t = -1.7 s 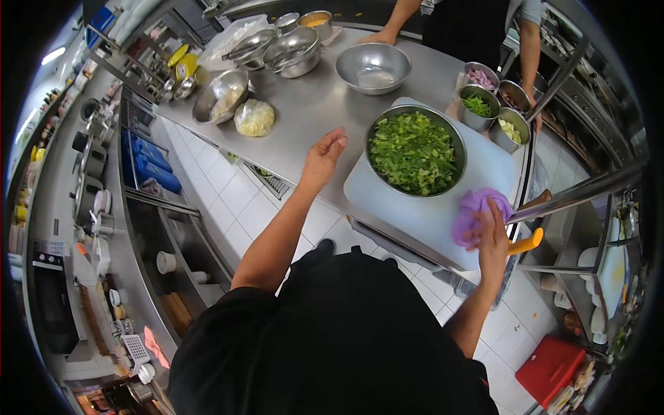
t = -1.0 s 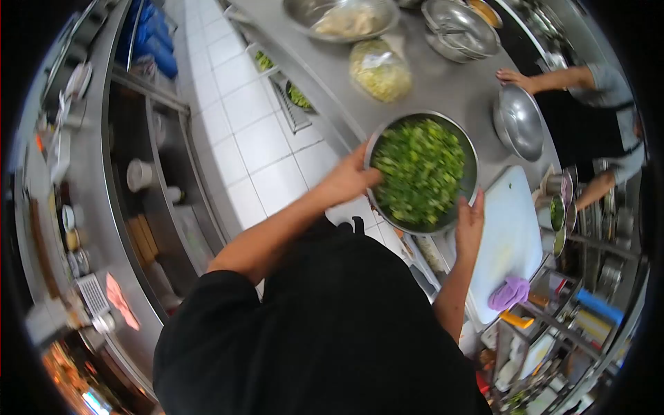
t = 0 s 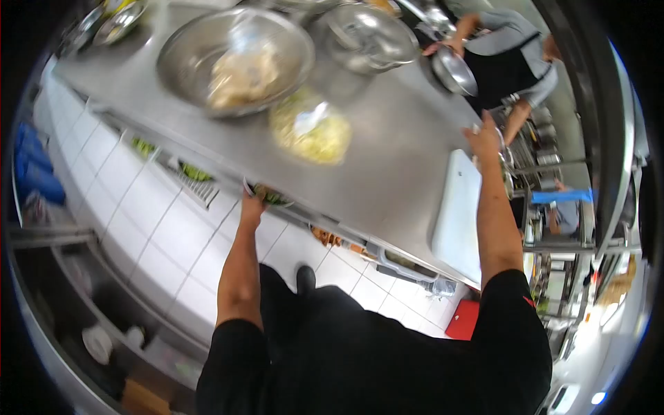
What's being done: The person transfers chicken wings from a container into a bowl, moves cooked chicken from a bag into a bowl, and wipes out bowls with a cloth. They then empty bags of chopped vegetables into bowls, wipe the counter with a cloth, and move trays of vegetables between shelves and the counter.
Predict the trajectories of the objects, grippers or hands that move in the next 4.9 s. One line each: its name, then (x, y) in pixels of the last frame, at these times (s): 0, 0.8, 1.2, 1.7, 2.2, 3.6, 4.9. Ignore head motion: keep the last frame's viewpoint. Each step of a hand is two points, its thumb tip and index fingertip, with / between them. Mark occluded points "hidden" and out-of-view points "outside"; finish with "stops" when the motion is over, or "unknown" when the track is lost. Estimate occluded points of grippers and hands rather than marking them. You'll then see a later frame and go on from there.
clear plastic bag for shredded vegetables: (310, 128) (321, 127) (343, 137) (339, 136) (371, 145) (468, 117) (457, 117)
steel mixing bowl: (453, 71) (453, 71) (453, 71) (440, 104) (439, 144) (442, 158) (442, 158)
left hand: (263, 194)/(255, 182) (350, 148)/(349, 98) (387, 142)/(377, 115) (372, 142)/(374, 124) (416, 128)/(416, 107) (514, 98)/(520, 61) (495, 123)/(481, 103)
right hand: (465, 128)/(486, 111) (449, 112)/(463, 97) (486, 139)/(505, 125) (456, 149)/(466, 130) (440, 174)/(445, 153) (521, 141)/(514, 137) (491, 181)/(493, 163)

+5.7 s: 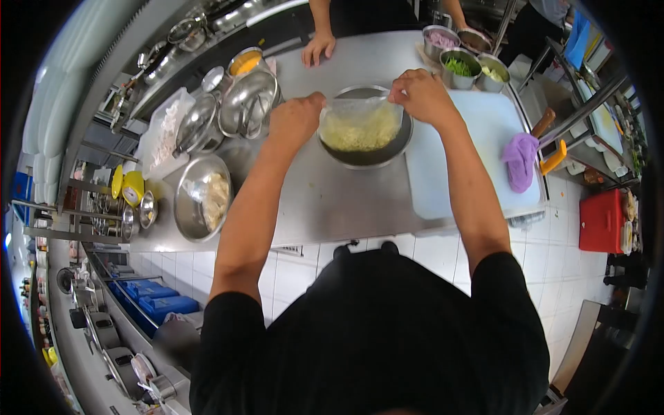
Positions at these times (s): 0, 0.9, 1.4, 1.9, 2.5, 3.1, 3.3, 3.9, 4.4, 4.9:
clear plastic bag for shredded vegetables: (360, 123) (366, 84) (374, 89) (597, 193) hidden hidden hidden hidden hidden hidden
steel mixing bowl: (365, 129) (365, 129) (365, 129) (365, 129) (365, 129) (353, 124) (311, 159) (304, 289) (301, 286) (245, 251)
left hand: (319, 104)/(317, 104) (360, 97)/(345, 63) (367, 76)/(369, 69) (464, 184)/(461, 160) (462, 195)/(453, 188) (354, 157)/(355, 153) (297, 199)/(296, 191) (299, 316)/(294, 310) (303, 309)/(292, 300) (256, 263)/(250, 262)
right hand: (396, 97)/(399, 96) (373, 58)/(373, 43) (384, 115)/(399, 84) (594, 195)/(598, 192) (587, 144)/(585, 136) (467, 156)/(459, 141) (420, 125)/(417, 112) (337, 150)/(347, 125) (289, 235)/(280, 209) (291, 220)/(282, 196)

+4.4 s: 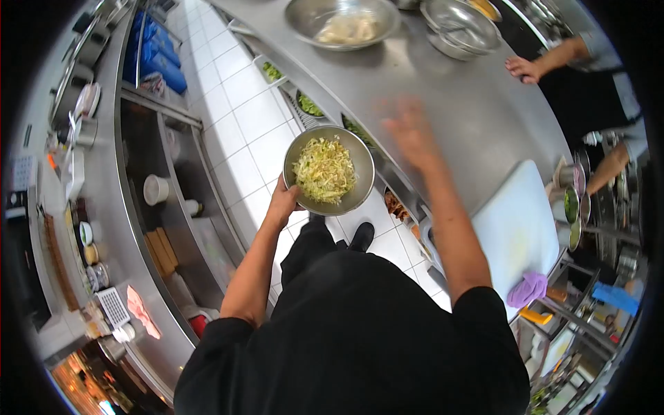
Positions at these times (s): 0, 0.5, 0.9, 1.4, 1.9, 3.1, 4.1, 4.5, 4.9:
steel mixing bowl: (329, 170) (302, 91) (324, 90) stops
clear plastic bag of pale food pieces: (348, 27) (348, 27) (348, 27) (350, 29) (444, 15) (529, 255) (517, 212) (524, 154) (482, 147)
large perforated steel bowl: (342, 21) (342, 21) (342, 21) (342, 21) (342, 21) (342, 21) (342, 21) (342, 21) (345, 37)
left hand: (298, 188)/(295, 170) (289, 108)/(283, 102) (307, 115)/(311, 122) (342, 19)/outside outside (554, 238)/(566, 235) (594, 222)/(586, 205) outside (298, 34)/(299, 28)
right hand: (386, 126)/(401, 101) (390, 117)/(407, 96) (390, 115)/(410, 94) (391, 121)/(416, 101) (434, 100)/(474, 88) (546, 277)/(551, 272) (538, 196)/(542, 193) (577, 164)/(573, 160) (504, 148)/(534, 150)

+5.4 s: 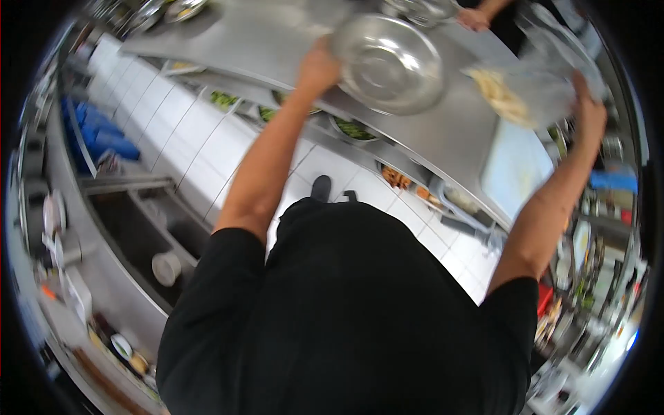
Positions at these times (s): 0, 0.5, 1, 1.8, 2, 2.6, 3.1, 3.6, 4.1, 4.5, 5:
clear plastic bag of pale food pieces: (527, 88) (498, 99) (503, 98) stops
large perforated steel bowl: (387, 64) (406, 74) stops
white basket of broccoli: (222, 100) (222, 100) (222, 100) (222, 100) (222, 100) (222, 100) (224, 96) (195, 119) (243, 118) (258, 110) (287, 123)
steel bowl of sliced green vegetables: (268, 114) (268, 114) (268, 114) (268, 114) (268, 114) (268, 114) (266, 111) (253, 105) (217, 99) stops
steel bowl of eggplant strips: hidden hidden hidden hidden hidden hidden (305, 118) (308, 120) (311, 122) (315, 129) (309, 145)
left hand: (337, 60)/(325, 37) (350, 118)/(338, 95) (295, 274)/(300, 279) (241, 181)/(241, 179) (231, 160)/(231, 160) (234, 135)/(231, 136) (224, 106)/(222, 109) (177, 149)/(179, 145) (217, 134)/(221, 132) (257, 122)/(259, 120) (285, 134)/(287, 139)
right hand: (573, 72)/(577, 87) (533, 96)/(554, 93) (450, 143)/(458, 117) (299, 115)/(299, 81) (281, 101)/(279, 68) (284, 92)/(276, 61) (276, 126)/(294, 119) (271, 112)/(284, 105) (302, 124)/(317, 117) (311, 136)/(323, 137) (300, 161)/(304, 162)

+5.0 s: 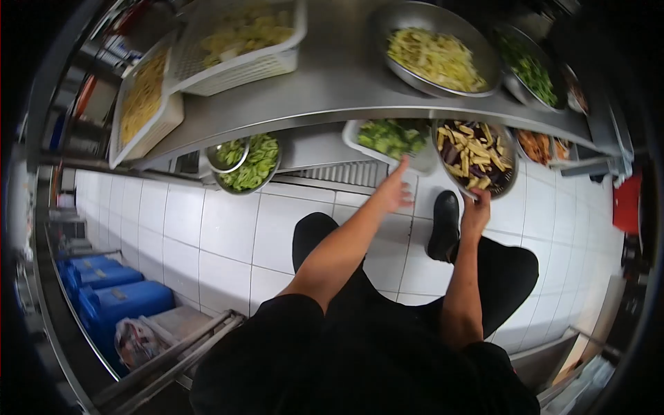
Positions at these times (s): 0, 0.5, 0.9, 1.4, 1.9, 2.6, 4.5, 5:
white basket of broccoli: (392, 142) (412, 138) (434, 140) (427, 141) (436, 147) stops
steel bowl of eggplant strips: (474, 156) (321, 150) (330, 143) (335, 153) stops
left hand: (406, 162)/(399, 172) (304, 176)/(299, 166) (315, 163)/(313, 156) (249, 170)/(263, 170) (635, 212)/(607, 200) unknown
right hand: (462, 192)/(470, 191) (389, 172)/(391, 150) (440, 176)/(448, 164) (415, 172)/(423, 155) unknown

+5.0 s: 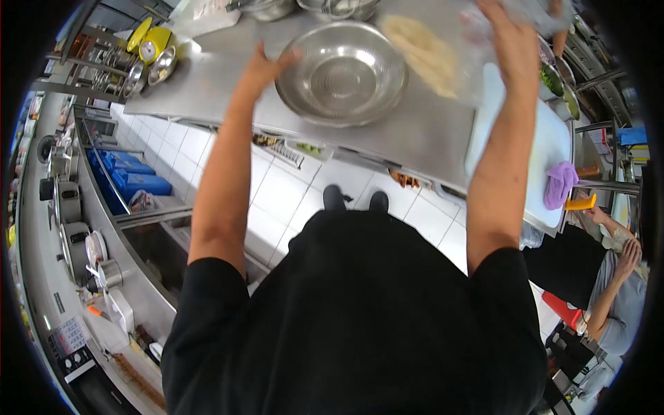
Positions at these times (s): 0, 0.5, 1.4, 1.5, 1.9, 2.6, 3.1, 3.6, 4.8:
purple cloth: (560, 184) (560, 184) (561, 181) (559, 178) (525, 141) (461, 115) (374, 121) (175, 81) (190, 114)
clear plastic bag of pale food pieces: (441, 52) (535, 123) (540, 124) stops
large perforated steel bowl: (341, 74) (259, 94) (356, 79) (345, 76) (327, 69) (327, 69) (315, 71) (411, 88) (387, 113)
left hand: (288, 56)/(268, 46) (216, 122)/(209, 112) (307, 99)/(303, 86) (300, 97)/(287, 90) (505, 146)/(487, 107) (463, 127)/(460, 107) (372, 127)/(369, 103) (182, 84)/(175, 82) (282, 175)/(300, 143)
right hand: (483, 4)/outside (553, 142)/(574, 142) (555, 172)/(568, 168) (554, 174)/(562, 167) (536, 167)/(542, 133) (491, 198)/(488, 167) (382, 50)/(385, 26) (473, 122)/(492, 94) (439, 115)/(452, 93)

